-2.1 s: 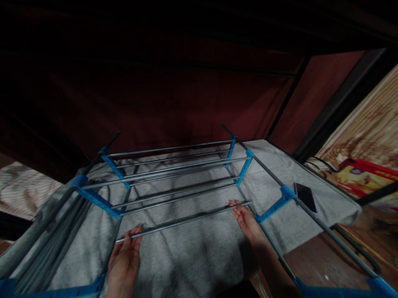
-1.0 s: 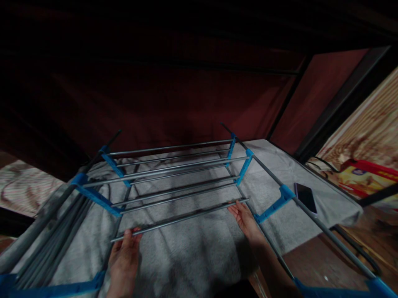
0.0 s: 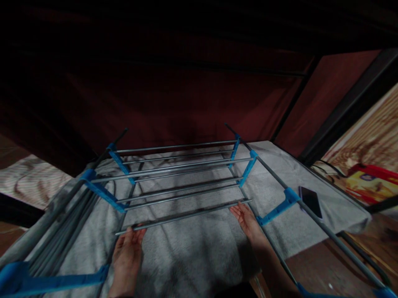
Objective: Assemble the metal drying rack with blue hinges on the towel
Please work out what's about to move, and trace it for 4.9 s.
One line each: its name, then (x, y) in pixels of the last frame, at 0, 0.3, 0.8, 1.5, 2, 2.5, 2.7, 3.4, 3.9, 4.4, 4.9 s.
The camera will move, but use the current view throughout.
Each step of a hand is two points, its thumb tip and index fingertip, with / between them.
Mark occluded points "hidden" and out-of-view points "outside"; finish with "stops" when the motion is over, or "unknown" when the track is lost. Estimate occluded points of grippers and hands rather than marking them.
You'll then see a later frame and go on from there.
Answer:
grey metal rod: (186, 215) (186, 215) (196, 215) (197, 215) (196, 215) (196, 214) (195, 213) (185, 205) (185, 200) stops
left hand: (132, 227)/(129, 235) (132, 227)/(128, 236) (133, 230)/(133, 232) (133, 230)/(133, 231) (133, 231)/(131, 234) (131, 231)/(128, 236) (131, 231)/(129, 236) (131, 229)/(129, 234) (134, 230)/(131, 232) (136, 229)/(134, 229) (136, 229)/(134, 230)
right hand: (239, 203)/(240, 207) (238, 204)/(240, 207) (239, 206)/(240, 207) (239, 206)/(240, 207) (239, 205)/(240, 207) (239, 202)/(240, 202) (238, 199)/(240, 199) (233, 182)/(237, 185) (231, 173)/(235, 179) stops

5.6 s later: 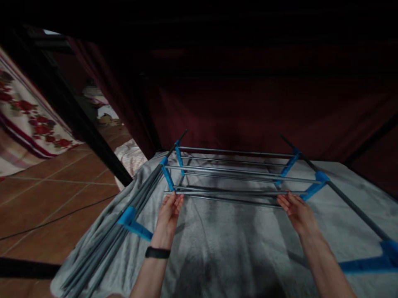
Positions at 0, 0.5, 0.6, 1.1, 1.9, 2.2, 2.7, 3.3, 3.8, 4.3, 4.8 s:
grey metal rod: (229, 200) (231, 185) (230, 185) (231, 184) (231, 183) (230, 184) stops
metal rack frame with blue hinges: (235, 185) (235, 185) (235, 185) (235, 185) (235, 185) (235, 185) (235, 185) (228, 182) stops
left hand: (176, 193)/(173, 196) (177, 177)/(173, 181) (177, 176)/(172, 178) (180, 172)/(176, 177) (180, 170)/(177, 177) (179, 170)/(176, 177) (179, 174)/(177, 177) (173, 176)/(168, 176) (174, 177)/(171, 176) (171, 175)/(171, 175) (173, 179)/(172, 174)
right hand: (285, 192)/(291, 196) (287, 192)/(290, 195) (287, 192)/(290, 194) (287, 192)/(289, 193) (283, 194)/(284, 195) (240, 193)/(238, 193) (180, 179)/(174, 175) (178, 180)/(170, 175) (166, 178)/(171, 177) (167, 177)/(171, 179) (172, 177)/(172, 177)

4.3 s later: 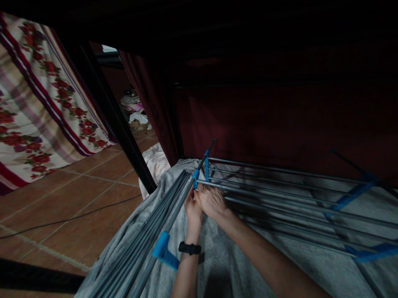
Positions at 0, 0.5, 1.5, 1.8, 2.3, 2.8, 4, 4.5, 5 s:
left hand: (199, 188)/(199, 187) (200, 192)/(199, 186) (200, 194)/(200, 189) (200, 195)/(200, 189) (199, 197)/(198, 190) (200, 201)/(199, 192) (198, 202)/(199, 192) (218, 214)/(219, 202) (292, 209)/(299, 198)
right hand: (196, 191)/(198, 192) (201, 191)/(199, 190) (205, 196)/(200, 195) (205, 197)/(201, 196) (204, 197)/(205, 197) (204, 197)/(206, 197) (213, 200)/(211, 195) (283, 240)/(274, 224) outside

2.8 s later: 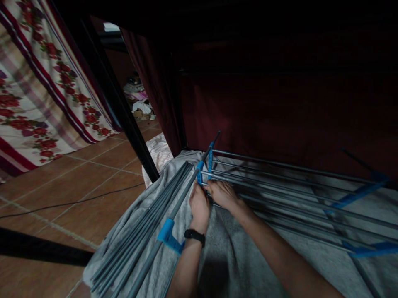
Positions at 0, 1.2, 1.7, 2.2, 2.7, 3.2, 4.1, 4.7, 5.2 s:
grey metal rod: (272, 204) (275, 203) (267, 206) (257, 198) stops
left hand: (201, 191)/(200, 182) (200, 192)/(200, 182) (219, 205)/(221, 194) (293, 203)/(302, 194) (318, 203)/(333, 203) (338, 209)/(344, 207) outside outside/(397, 226) outside/(397, 225)
right hand: (206, 187)/(207, 188) (214, 191)/(212, 186) (281, 232)/(274, 217) outside outside/(395, 221) outside/(393, 219) outside/(389, 221) outside/(389, 223) (397, 223)/(386, 223)

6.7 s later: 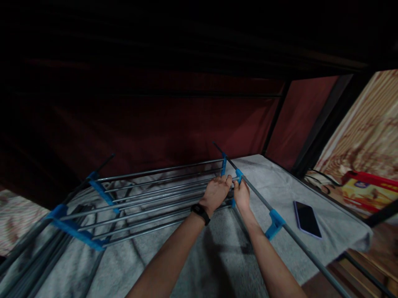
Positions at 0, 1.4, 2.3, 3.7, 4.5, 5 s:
grey metal rod: (165, 206) (177, 204) (179, 190) stops
metal rack frame with blue hinges: (168, 208) (177, 207) (175, 205) (176, 190) (178, 197) (178, 197)
left hand: (225, 185)/(230, 180) (173, 205)/(175, 194) (89, 230)/(88, 225) (109, 213)/(108, 208) (147, 281)/(155, 260) outside
right hand: (235, 181)/(234, 180) (236, 182)/(236, 183) (237, 179)/(238, 177) (229, 168)/(232, 167) (221, 251)/(216, 239) (222, 252)/(217, 238)

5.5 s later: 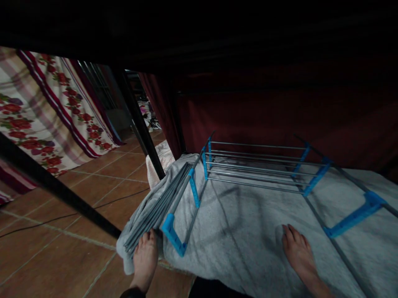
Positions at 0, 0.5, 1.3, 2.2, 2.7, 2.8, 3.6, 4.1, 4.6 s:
grey metal rod: hidden (156, 189) (255, 239) (257, 227) (258, 227) (260, 227) (264, 234) (249, 230) (243, 223)
left hand: (150, 244)/(155, 236) (150, 244)/(152, 249) (208, 263)/(207, 264) (216, 235)/(224, 225) (215, 233)/(223, 224) (214, 234)/(224, 224) (220, 234)/(232, 225) (214, 234)/(227, 224) (215, 227)/(224, 220)
right hand: (286, 239)/(282, 228) (286, 238)/(281, 227) (285, 236)/(281, 228) (297, 228)/(299, 229) (296, 228)/(297, 228) (297, 230)/(298, 230) (304, 240)/(304, 241) (312, 239)/(312, 240) (308, 228)/(309, 229)

